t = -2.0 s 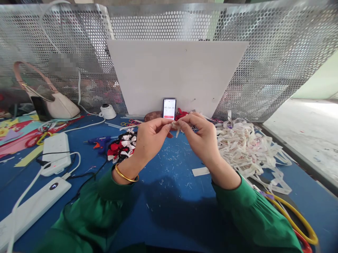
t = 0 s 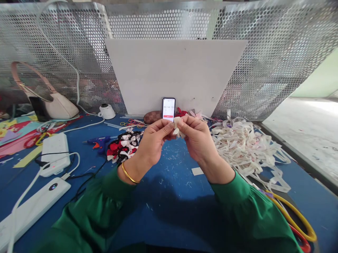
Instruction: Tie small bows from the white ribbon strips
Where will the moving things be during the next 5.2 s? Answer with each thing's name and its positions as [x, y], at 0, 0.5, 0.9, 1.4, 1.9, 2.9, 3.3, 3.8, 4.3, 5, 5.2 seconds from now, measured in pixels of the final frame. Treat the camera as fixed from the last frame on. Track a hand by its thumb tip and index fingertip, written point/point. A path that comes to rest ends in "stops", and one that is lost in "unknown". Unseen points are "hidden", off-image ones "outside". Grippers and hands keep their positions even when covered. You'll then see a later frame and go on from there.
small white ribbon bow: [177, 126] [174, 125] [176, 127] [171, 142] [175, 171] [175, 177] [175, 177] [173, 183] [172, 177] [171, 179] [174, 184]
left hand: [177, 123]/[175, 127] [184, 128]/[178, 131] [182, 129]/[177, 132] [175, 144]/[173, 146] [177, 170]/[176, 174] [176, 173]/[173, 177] [175, 172]/[174, 173] [177, 175]/[173, 185] [170, 168]/[174, 175] [180, 181]/[174, 186] [183, 190]/[175, 195]
right hand: [176, 118]/[178, 127] [174, 122]/[178, 128] [176, 120]/[176, 127] [174, 141]/[177, 144] [179, 170]/[179, 174] [175, 173]/[178, 179] [173, 174]/[176, 176] [174, 181]/[176, 184] [179, 172]/[180, 177] [176, 174]/[179, 181] [175, 177]/[178, 184]

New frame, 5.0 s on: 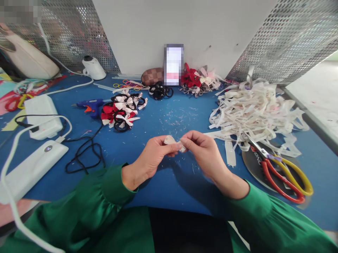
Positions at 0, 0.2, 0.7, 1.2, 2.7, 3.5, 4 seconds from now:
small white ribbon bow: [174, 143] [177, 147] [176, 141] [178, 147] [178, 136] [176, 141] [177, 137]
left hand: [185, 145]/[177, 150] [188, 153]/[178, 158] [184, 142]/[180, 148] [186, 145]/[177, 153] [176, 135]/[172, 145] [179, 139]/[171, 150] [175, 135]/[175, 141]
right hand: [180, 138]/[183, 146] [179, 141]/[182, 147] [182, 136]/[185, 142] [177, 142]/[179, 144] [187, 137]/[185, 139] [178, 147]/[176, 150] [177, 142]/[179, 143]

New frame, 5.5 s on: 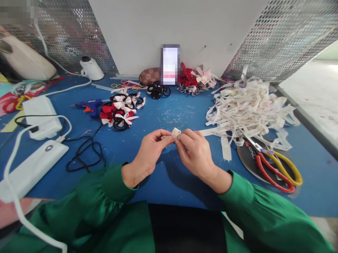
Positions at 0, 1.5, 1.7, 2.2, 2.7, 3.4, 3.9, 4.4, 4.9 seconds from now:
small white ribbon bow: [175, 134] [176, 147] [176, 143] [177, 137] [175, 141] [177, 138] [174, 136] [173, 137] [179, 143]
left hand: [177, 136]/[174, 137] [184, 144]/[177, 150] [183, 141]/[179, 147] [176, 133]/[176, 140] [174, 134]/[173, 139] [179, 135]/[175, 142] [175, 133]/[172, 137] [178, 136]/[173, 141] [181, 143]/[174, 149]
right hand: [177, 139]/[177, 147] [177, 136]/[178, 143] [179, 133]/[181, 140] [176, 134]/[178, 138] [172, 139]/[175, 142] [178, 133]/[180, 138] [178, 131]/[177, 136] [179, 133]/[178, 135] [179, 134]/[181, 139]

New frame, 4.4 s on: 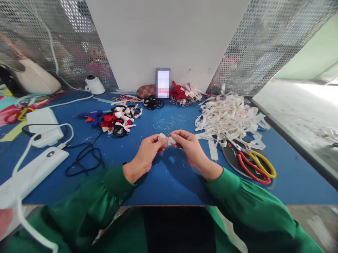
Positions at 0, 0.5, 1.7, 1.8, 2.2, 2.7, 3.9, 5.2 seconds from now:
small white ribbon bow: [167, 140] [172, 145] [167, 133] [167, 135] [170, 140] [170, 137] [168, 162] hidden
left hand: [171, 138]/[167, 143] [174, 144]/[168, 150] [168, 133]/[170, 139] [169, 135]/[168, 140] [172, 142]/[172, 144] [170, 138]/[169, 141] [160, 128]/[161, 132] [169, 135]/[168, 137]
right hand: [171, 135]/[171, 138] [171, 137]/[174, 142] [172, 139]/[170, 141] [167, 145]/[166, 146] [171, 135]/[172, 137] [172, 133]/[172, 138] [168, 150]/[169, 151] [193, 116]/[189, 116]

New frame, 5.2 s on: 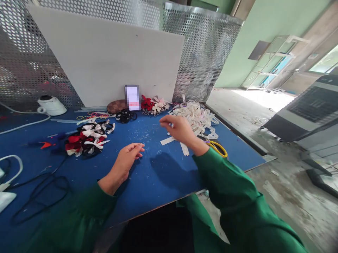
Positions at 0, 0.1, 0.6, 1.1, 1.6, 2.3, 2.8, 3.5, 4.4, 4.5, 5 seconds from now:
white ribbon strip: hidden hidden hidden [190, 117] [194, 80] [157, 136] [157, 125] [147, 130] [161, 131] [161, 131] [158, 144]
left hand: [145, 143]/[145, 146] [146, 143]/[145, 147] [148, 144]/[146, 147] [148, 146]/[146, 147] [149, 141]/[148, 144] [156, 137]/[157, 142] [148, 134]/[148, 135] [138, 129]/[140, 129] [159, 144]/[158, 146] [158, 141]/[158, 145] [157, 146]/[161, 138]
right hand: [162, 123]/[159, 124] [177, 109]/[175, 109] [199, 120]/[197, 117] [191, 115]/[188, 115] [194, 71]/[190, 74] [158, 132]/[153, 132] [168, 121]/[163, 120] [157, 135]/[155, 121] [165, 122]/[161, 121] [163, 122]/[160, 122] [157, 131]/[153, 133]

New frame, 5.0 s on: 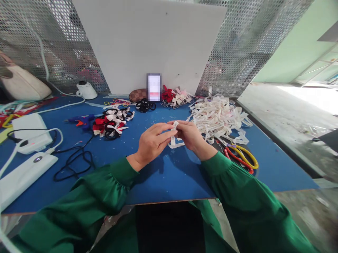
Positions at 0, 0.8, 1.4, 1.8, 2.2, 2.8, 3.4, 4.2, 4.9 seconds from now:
white ribbon strip: [173, 138] [170, 146] [172, 146] [172, 146] [167, 147] [158, 122] [142, 131] [145, 133] [146, 132]
red and yellow handled scissors: [235, 152] [235, 152] [234, 152] [234, 153] [265, 137] [182, 70] hidden [156, 91] [156, 92]
left hand: [172, 140]/[177, 132] [169, 129]/[165, 134] [168, 130]/[166, 134] [168, 130]/[166, 134] [168, 123]/[166, 128] [147, 78]/[148, 87] [137, 71]/[141, 80] [145, 78]/[146, 86] [145, 78]/[145, 86]
right hand: [174, 124]/[170, 125] [223, 140]/[224, 136] [239, 158]/[232, 144] [241, 161]/[237, 142] [229, 137]/[233, 120] [173, 102]/[178, 84] [172, 125]/[166, 105] [166, 120]/[167, 102] [160, 121]/[163, 106]

